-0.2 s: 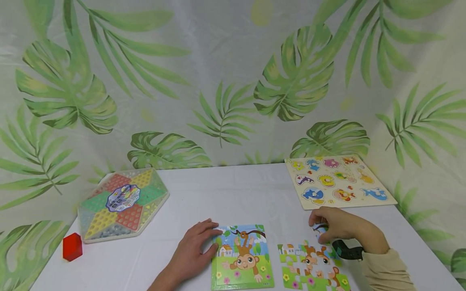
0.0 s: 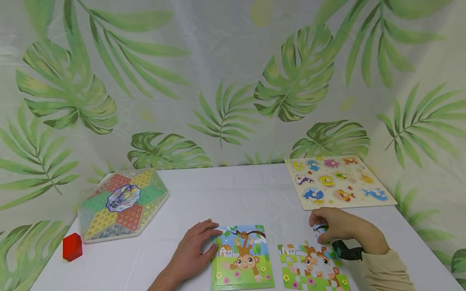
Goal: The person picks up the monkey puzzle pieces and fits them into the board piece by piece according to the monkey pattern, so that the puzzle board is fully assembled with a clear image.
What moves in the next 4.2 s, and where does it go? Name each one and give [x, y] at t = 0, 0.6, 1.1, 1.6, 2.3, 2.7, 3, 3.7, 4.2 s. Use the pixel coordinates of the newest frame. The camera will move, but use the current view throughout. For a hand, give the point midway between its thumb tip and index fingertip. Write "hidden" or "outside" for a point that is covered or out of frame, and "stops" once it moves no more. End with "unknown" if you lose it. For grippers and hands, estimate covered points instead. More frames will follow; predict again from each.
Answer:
blue puzzle piece with tree branch: [320, 230] [320, 231] [319, 229] [310, 219] [295, 216] [284, 219] [276, 224] [261, 228] [255, 228]
right hand: [317, 234] [316, 232] [315, 231] [305, 221] [289, 217] [279, 220] [271, 224] [257, 228] [252, 229]

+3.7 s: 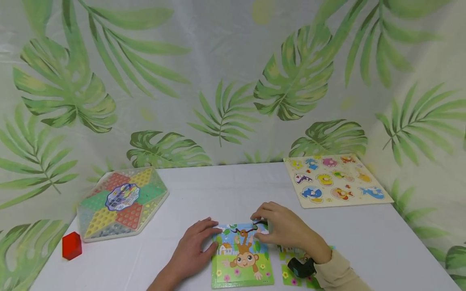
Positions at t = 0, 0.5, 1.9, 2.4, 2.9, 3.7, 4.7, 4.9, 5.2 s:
right hand: [257, 226] [251, 227] [249, 235] [253, 237] [255, 233] [257, 236] [262, 228] [264, 226] [267, 228]

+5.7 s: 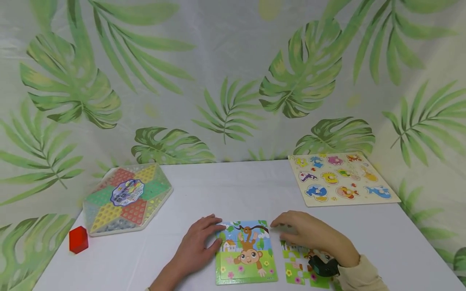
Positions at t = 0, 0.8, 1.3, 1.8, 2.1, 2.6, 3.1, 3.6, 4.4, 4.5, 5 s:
puzzle piece with white house: [291, 247] [291, 247] [291, 247] [291, 244] [290, 243] [289, 242] [285, 236] [281, 237] [269, 236] [265, 234] [254, 231]
left hand: [226, 233] [226, 231] [227, 231] [226, 232] [226, 231] [225, 230] [219, 227] [220, 233] stops
right hand: [278, 231] [284, 237] [288, 242] [292, 246] [292, 245] [290, 243] [288, 237] [286, 239] [274, 236] [272, 236] [260, 232]

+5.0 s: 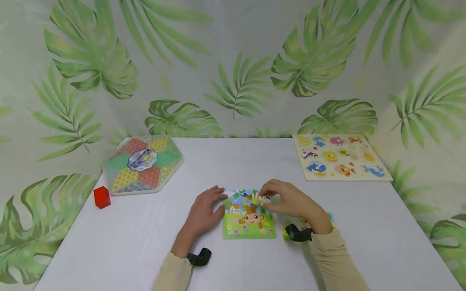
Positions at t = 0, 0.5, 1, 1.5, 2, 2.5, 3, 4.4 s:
puzzle piece with white house: [259, 199] [249, 202] [239, 207] [234, 212] stops
right hand: [264, 201] [253, 203] [245, 208] [240, 212] [239, 214] [239, 214] [239, 214] [271, 209]

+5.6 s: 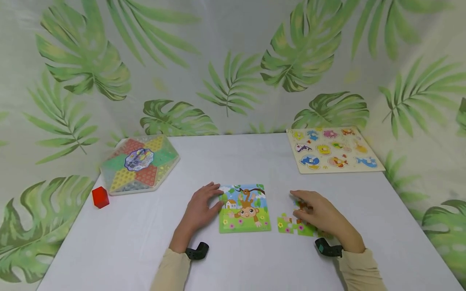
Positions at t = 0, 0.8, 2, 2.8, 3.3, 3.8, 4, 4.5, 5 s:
puzzle piece with monkey body and eye: [299, 207] [299, 207] [290, 205] [279, 201] [260, 206] [248, 205] [244, 206] stops
right hand: [294, 202] [305, 205] [295, 204] [283, 201] [265, 204] [253, 205] [251, 206] [248, 207] [248, 209]

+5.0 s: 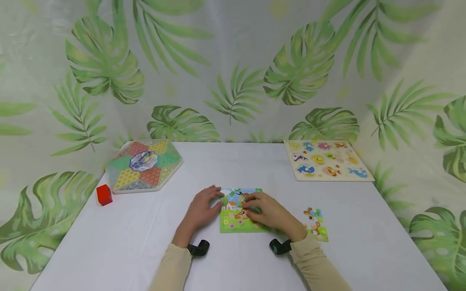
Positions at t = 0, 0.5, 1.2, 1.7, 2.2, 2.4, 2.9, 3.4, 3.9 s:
right hand: [247, 210] [247, 211] [247, 209] [248, 212] [271, 209] [278, 207] [291, 206] [304, 205] [312, 210]

